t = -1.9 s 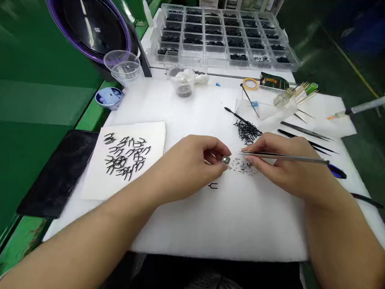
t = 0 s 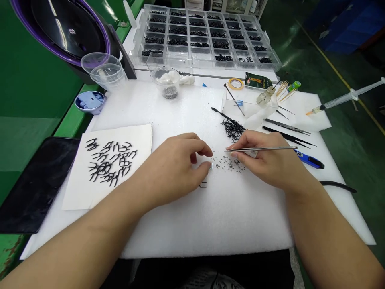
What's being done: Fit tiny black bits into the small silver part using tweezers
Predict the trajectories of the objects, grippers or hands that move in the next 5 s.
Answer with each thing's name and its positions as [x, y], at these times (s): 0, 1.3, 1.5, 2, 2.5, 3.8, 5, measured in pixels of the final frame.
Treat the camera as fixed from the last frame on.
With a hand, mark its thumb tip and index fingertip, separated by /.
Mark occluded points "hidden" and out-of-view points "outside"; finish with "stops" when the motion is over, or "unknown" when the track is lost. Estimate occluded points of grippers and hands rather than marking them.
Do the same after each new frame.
small silver metal part: [211, 165] hidden hidden hidden [209, 166] [183, 129] [178, 132]
long silver tweezers: [261, 149] [257, 143] [259, 142] [271, 138] [277, 133] [247, 174] [202, 210]
left hand: [210, 163]/[211, 159] [214, 159]/[226, 157] [215, 159]/[223, 159] [212, 154]/[227, 152] [208, 169]/[211, 165] [186, 137]/[184, 132] [180, 139]/[181, 136]
right hand: [235, 154]/[233, 154] [236, 151]/[237, 153] [237, 149]/[238, 151] [240, 149]/[241, 150] [234, 149]/[236, 148] [216, 177]/[212, 169] [182, 200]/[164, 201]

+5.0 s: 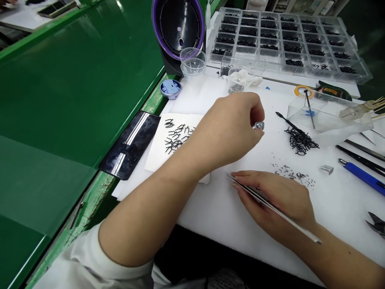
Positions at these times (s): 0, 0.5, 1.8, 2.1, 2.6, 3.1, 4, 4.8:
small silver metal part: [259, 125] [249, 111] [248, 110] [248, 112] [247, 112] [247, 112] [257, 136] [268, 160]
long silver tweezers: [274, 208] [282, 154] [269, 164] [269, 164] [269, 163] [268, 163] [375, 177] [358, 185]
left hand: [258, 133]/[262, 130] [245, 116]/[248, 112] [242, 115]/[248, 114] [243, 116]/[248, 114] [248, 118]/[248, 115] [250, 117]/[249, 115] [261, 139]/[264, 137] [271, 162]/[271, 164]
right hand: [243, 192]/[232, 186] [240, 150]/[240, 146] [239, 154]/[237, 151] [240, 154]/[238, 151] [240, 154]/[237, 151] [240, 154]/[236, 151] [296, 161]/[293, 157] [297, 168]/[296, 165]

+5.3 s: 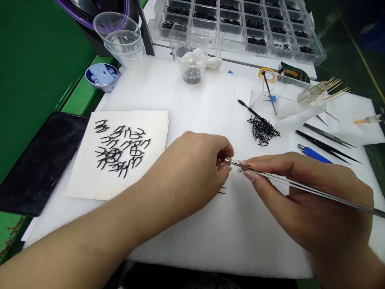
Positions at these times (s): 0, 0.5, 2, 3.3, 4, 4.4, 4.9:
small silver metal part: [227, 161] [227, 160] [180, 93] hidden hidden hidden [186, 106]
long silver tweezers: [308, 188] [308, 191] [201, 156] [198, 159] [199, 158] [198, 157] [203, 158]
left hand: [225, 163]/[230, 163] [226, 163]/[230, 165] [178, 94]/[189, 88] [178, 101]/[187, 102] [180, 103]/[192, 102] [179, 103]/[191, 104] [179, 101]/[199, 103]
right hand: [254, 173]/[251, 169] [252, 171]/[249, 166] [173, 154]/[169, 152] [173, 158]/[170, 156] [174, 158]/[169, 156] [174, 157]/[169, 156] [175, 160]/[170, 159]

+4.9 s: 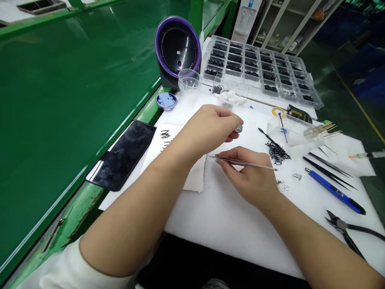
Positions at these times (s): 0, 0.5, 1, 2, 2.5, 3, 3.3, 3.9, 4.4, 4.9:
small silver metal part: [239, 128] [257, 160] [256, 163] [256, 163] [257, 164] [260, 164] [257, 151] [239, 117] stops
long silver tweezers: [243, 162] [336, 190] [332, 186] [324, 196] [326, 193] [338, 187] [341, 175] [265, 142] [257, 143] [255, 144]
left hand: [237, 126]/[245, 128] [259, 166]/[261, 160] [260, 170]/[258, 166] [260, 169]/[259, 166] [262, 167]/[260, 167] [264, 166]/[262, 166] [260, 153]/[259, 151] [243, 125]/[243, 117] stops
right hand: [222, 162]/[219, 160] [283, 177]/[285, 170] [279, 173]/[280, 170] [276, 173]/[274, 171] [276, 173]/[275, 169] [280, 173]/[282, 168] [285, 168]/[292, 164] [239, 146]/[238, 145] [234, 147]/[233, 145] [233, 145]/[232, 145]

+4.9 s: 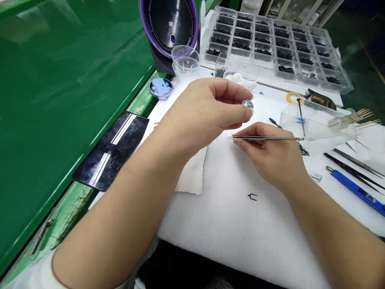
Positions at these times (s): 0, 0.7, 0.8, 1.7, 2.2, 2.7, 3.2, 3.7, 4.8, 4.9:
small silver metal part: [248, 104] [243, 115] [247, 120] [173, 46] [181, 54] [238, 99] [262, 149] [261, 154] stops
long silver tweezers: [266, 138] [340, 147] [334, 154] [335, 150] [350, 150] [362, 147] [319, 149] [313, 151] stops
left hand: [252, 114]/[253, 102] [251, 123]/[251, 110] [255, 126]/[254, 118] [190, 57]/[184, 41] [197, 65]/[191, 53] [255, 106]/[238, 98] [276, 159]/[266, 152] [273, 162]/[264, 155] stops
right hand: [237, 140]/[236, 139] [271, 149]/[269, 146] [277, 152]/[277, 149] [286, 141]/[287, 145] [295, 140]/[300, 142] [312, 135]/[311, 134] [284, 153]/[286, 155] [280, 157]/[282, 158] [282, 152]/[281, 152] [282, 153]/[281, 152]

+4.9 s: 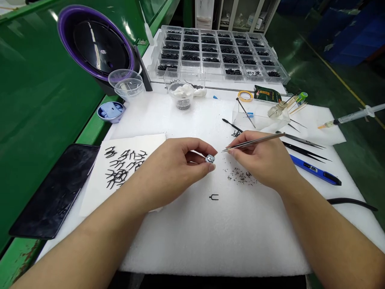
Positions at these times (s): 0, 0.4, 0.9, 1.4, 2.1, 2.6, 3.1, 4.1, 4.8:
long silver tweezers: [253, 142] [253, 142] [252, 143] [266, 149] [264, 152] [263, 154] [261, 158] [279, 145] [293, 143]
left hand: [216, 165]/[214, 158] [217, 165]/[215, 159] [217, 167]/[215, 161] [217, 165]/[212, 162] [217, 165]/[211, 164] [218, 164]/[211, 164] [212, 162]/[214, 162] [215, 157]/[217, 158] [216, 156]/[217, 157]
right hand: [232, 151]/[231, 151] [231, 151]/[230, 151] [231, 151]/[230, 152] [226, 158]/[228, 157] [221, 163]/[222, 161] [222, 163]/[222, 163] [223, 163]/[222, 163] [230, 150]/[236, 156] [250, 146]/[241, 156]

